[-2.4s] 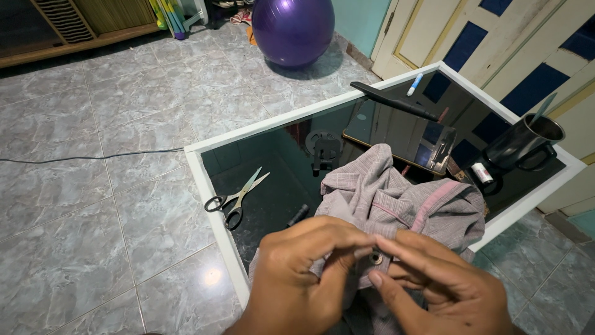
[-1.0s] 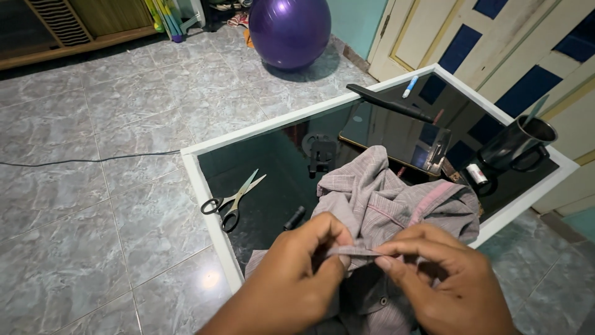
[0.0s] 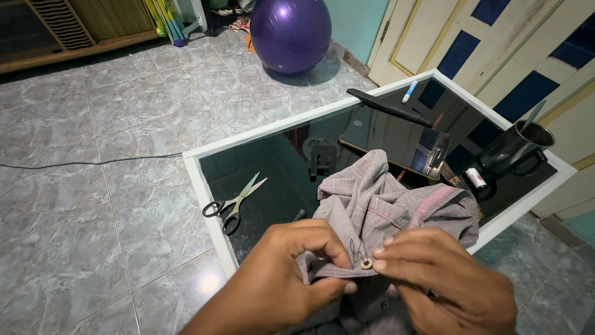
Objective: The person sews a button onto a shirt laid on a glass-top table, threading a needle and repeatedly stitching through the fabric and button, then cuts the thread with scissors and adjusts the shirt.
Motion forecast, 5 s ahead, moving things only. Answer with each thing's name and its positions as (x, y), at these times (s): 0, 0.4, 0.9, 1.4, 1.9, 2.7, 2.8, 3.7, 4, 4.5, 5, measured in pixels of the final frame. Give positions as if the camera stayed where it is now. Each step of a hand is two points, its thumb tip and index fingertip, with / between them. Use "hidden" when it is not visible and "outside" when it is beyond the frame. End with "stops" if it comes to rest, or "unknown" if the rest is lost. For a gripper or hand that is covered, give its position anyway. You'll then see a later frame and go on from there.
grey shirt with pink trim: (381, 231) (382, 233) (383, 228) (381, 223) (380, 227) (380, 223) (380, 223) (384, 233) (379, 235) (370, 238) (377, 231)
sewing needle with thread: hidden (369, 271) hidden hidden hidden hidden hidden hidden (353, 290) hidden hidden
left hand: (351, 292)/(341, 275) (347, 261)/(339, 239) (353, 281)/(365, 272) (342, 242)/(342, 245) (319, 213)/(323, 218) (334, 252)/(327, 258) (338, 247)/(330, 254) (325, 255)/(324, 260) (345, 291)/(328, 296) (346, 273)/(330, 281) (335, 260)/(331, 271)
right hand: (381, 275)/(376, 265) (382, 275)/(379, 259) (388, 270)/(381, 254) (363, 259)/(358, 226) (351, 259)/(349, 244) (350, 265)/(348, 233) (353, 261)/(351, 233) (387, 295)/(357, 271) (379, 330)/(361, 334) (377, 266)/(363, 225) (369, 282)/(352, 262)

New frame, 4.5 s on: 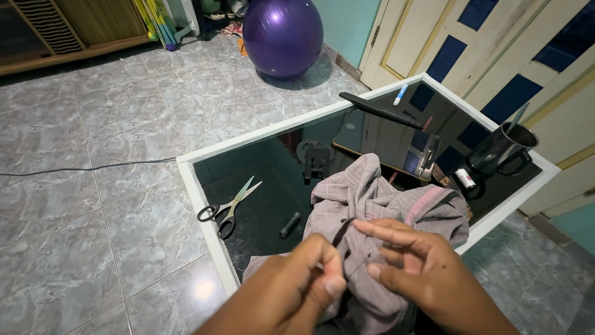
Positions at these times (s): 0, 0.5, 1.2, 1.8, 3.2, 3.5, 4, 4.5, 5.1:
grey shirt with pink trim: (364, 242) (371, 235) (368, 220) (370, 220) (370, 228) stops
sewing needle with thread: hidden hidden hidden hidden (352, 258) (355, 263) (368, 273) (364, 265) (366, 266)
left hand: (341, 278)/(326, 286) (331, 264)/(327, 276) (331, 257)/(324, 259) (319, 275)/(320, 261) (339, 260)/(344, 248) (334, 270)/(339, 259) (350, 284)/(361, 275) (347, 272)/(355, 263) (351, 275)/(358, 269)
right hand: (371, 270)/(357, 229) (364, 286)/(348, 266) (353, 259)/(342, 227) (349, 258)/(338, 229) (369, 275)/(358, 241) (376, 273)/(368, 240) (369, 279)/(357, 244) (372, 277)/(366, 246) (370, 278)/(363, 244)

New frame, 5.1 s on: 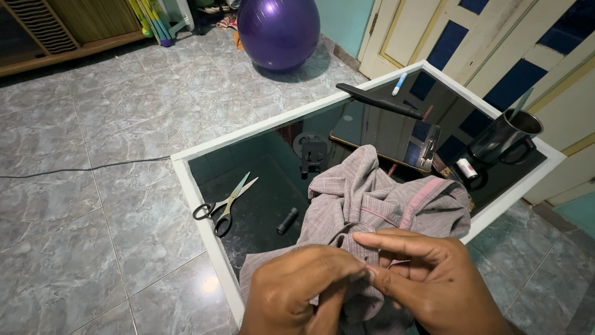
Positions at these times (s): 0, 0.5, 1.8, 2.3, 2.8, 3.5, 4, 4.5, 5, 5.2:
left hand: (351, 276)/(359, 270) (351, 278)/(359, 272) (347, 267)/(347, 263) (346, 269)/(346, 267) (348, 270)/(346, 267) (354, 272)/(356, 269) (360, 277)/(365, 276) (356, 273)/(359, 268) (359, 273)/(363, 270) (359, 277)/(364, 273)
right hand: (372, 276)/(364, 241) (375, 280)/(367, 245) (391, 264)/(390, 240) (394, 259)/(385, 235) (396, 258)/(391, 232) (377, 281)/(417, 203) (385, 287)/(427, 210) (374, 283)/(427, 202) (383, 283)/(438, 207) (387, 281)/(445, 206)

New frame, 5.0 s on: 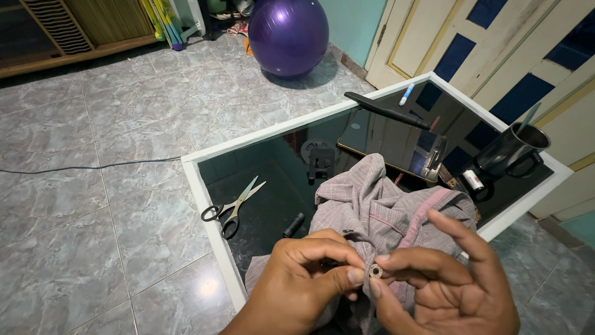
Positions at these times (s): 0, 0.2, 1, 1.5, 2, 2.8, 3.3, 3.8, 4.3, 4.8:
grey shirt with pink trim: (375, 236) (375, 236) (374, 234) (374, 235) (376, 230) (365, 233) (358, 253) (371, 232) (375, 240) (356, 239)
small round button: (376, 271) (379, 272) (373, 270) (375, 260) (367, 248) (379, 238) (386, 233) (354, 266) (326, 296) hidden
left hand: (362, 274)/(366, 272) (362, 277)/(367, 274) (358, 273)/(361, 268) (356, 269)/(360, 250) (352, 258)/(344, 218) (344, 273)/(349, 260) (197, 197)/(209, 206) (315, 273)/(331, 265) (220, 260)/(242, 249) (199, 214)/(209, 201)
right hand: (385, 284)/(440, 213) (389, 283)/(446, 212) (385, 283)/(427, 212) (388, 277)/(418, 215) (373, 270)/(381, 246) (378, 284)/(371, 265) (404, 244)/(403, 232) (389, 268)/(393, 248) (344, 297)/(330, 263) (402, 260)/(399, 245)

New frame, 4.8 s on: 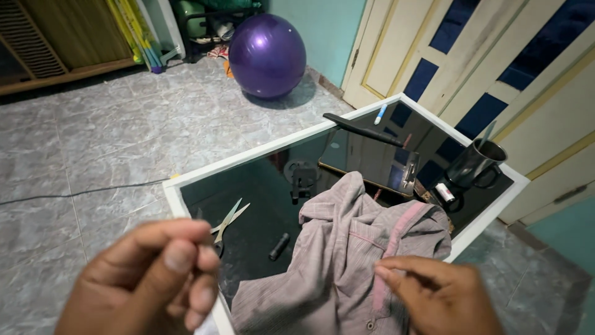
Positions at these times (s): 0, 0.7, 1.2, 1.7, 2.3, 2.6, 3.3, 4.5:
grey shirt with pink trim: (346, 261) (343, 256) (368, 248) (366, 242) (360, 244) stops
sewing needle with thread: (199, 216) hidden hidden (365, 266) (373, 277) hidden hidden hidden
small round button: hidden hidden (411, 253) (392, 266) (377, 275) (377, 275) (365, 279) hidden
left hand: (188, 250)/(198, 235) (239, 272)/(235, 230) (288, 273)/(302, 251) (343, 287)/(349, 274) (350, 292)/(362, 286) (367, 306)/(372, 294) (369, 309)/(362, 285) (327, 271)/(330, 252)
right hand: (392, 280)/(388, 265) (402, 277)/(400, 254) (413, 269)/(416, 224) (399, 280)/(402, 240) (389, 292)/(395, 246) (391, 295)/(399, 247) (381, 295)/(386, 257) (375, 265)/(367, 267)

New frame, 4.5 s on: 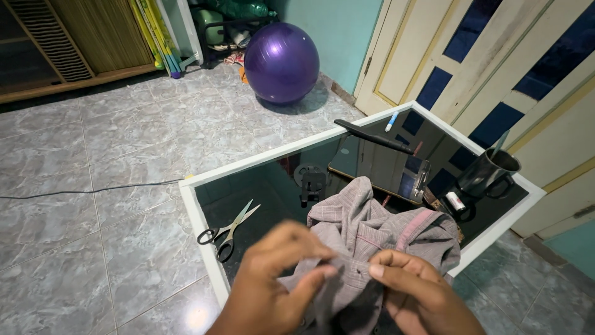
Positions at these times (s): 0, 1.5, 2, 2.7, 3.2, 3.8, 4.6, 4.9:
grey shirt with pink trim: (363, 253) (334, 302) (339, 296) (343, 298) (340, 300) (330, 297) (339, 294) (350, 293)
sewing needle with thread: hidden hidden (316, 274) (317, 277) (318, 280) hidden hidden (334, 252)
left hand: (330, 273)/(334, 255) (257, 218)/(263, 208) (309, 287)/(307, 281) (306, 287)/(314, 278) (306, 288)/(313, 283) (318, 281)/(303, 270) (322, 253)/(313, 238) (327, 272)/(326, 254)
right hand: (379, 272)/(371, 273) (346, 265)/(345, 245) (347, 263)/(347, 244) (349, 269)/(348, 253) (351, 275)/(348, 259) (355, 272)/(349, 258) (338, 243)/(334, 232) (354, 239)/(350, 229)

